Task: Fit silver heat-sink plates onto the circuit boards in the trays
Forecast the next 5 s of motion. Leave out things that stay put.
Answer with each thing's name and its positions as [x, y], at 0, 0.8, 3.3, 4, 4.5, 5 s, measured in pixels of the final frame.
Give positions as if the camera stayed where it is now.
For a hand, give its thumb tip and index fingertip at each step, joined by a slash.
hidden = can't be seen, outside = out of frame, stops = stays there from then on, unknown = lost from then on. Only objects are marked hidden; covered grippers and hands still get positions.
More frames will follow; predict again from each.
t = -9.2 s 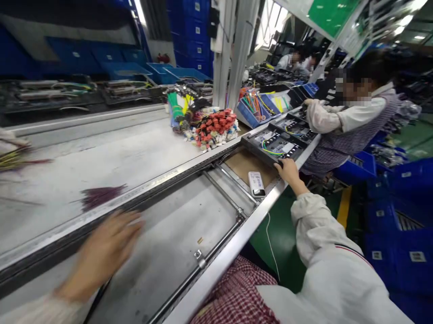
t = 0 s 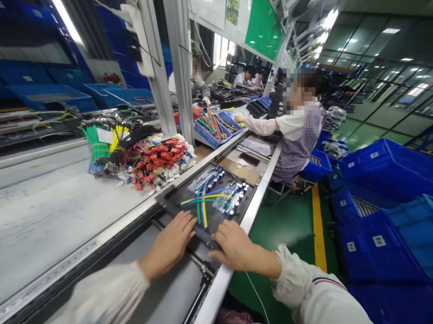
black tray with two circuit boards: [210, 200] outside stops
blue circuit board with coloured wires: [206, 181] [111, 276] [132, 261] [129, 265] [125, 267] [120, 267]
left hand: [194, 233]/[198, 222] outside [106, 290]/[88, 304] [80, 314]/[81, 309] [73, 322]/[83, 315] [74, 323]/[86, 315]
right hand: [213, 241]/[218, 233] [114, 292]/[115, 287] [236, 218]/[238, 211] [164, 224]/[161, 226] [166, 226]/[165, 228] [154, 236]/[153, 233]

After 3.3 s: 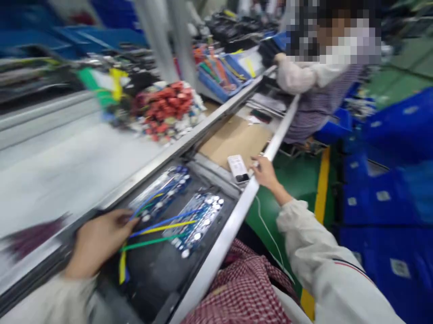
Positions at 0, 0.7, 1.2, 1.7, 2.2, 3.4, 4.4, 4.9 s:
blue circuit board with coloured wires: [161, 193] [159, 195] [156, 195] [153, 195] [151, 198] stops
left hand: [147, 208]/[135, 216] [132, 222]/[132, 220] [129, 224]/[135, 223] stops
right hand: [247, 165]/[249, 160] [182, 167]/[179, 168] [184, 168]/[183, 171] [175, 175]/[174, 174] [173, 175]/[170, 179] [175, 174]/[170, 182] [177, 170]/[175, 174] [177, 173]/[177, 176]

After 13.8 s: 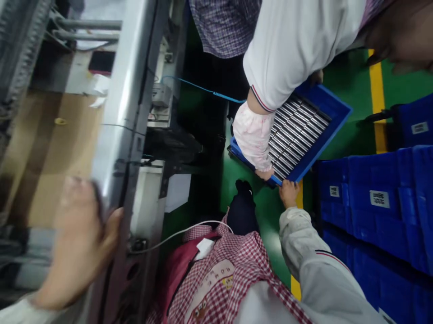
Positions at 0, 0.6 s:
blue crate of silver heat-sink plates: [292, 132] [272, 164]
left hand: [123, 213]/[85, 178] [119, 213]/[94, 182]
right hand: [278, 186]/[282, 183] [243, 217]/[247, 212]

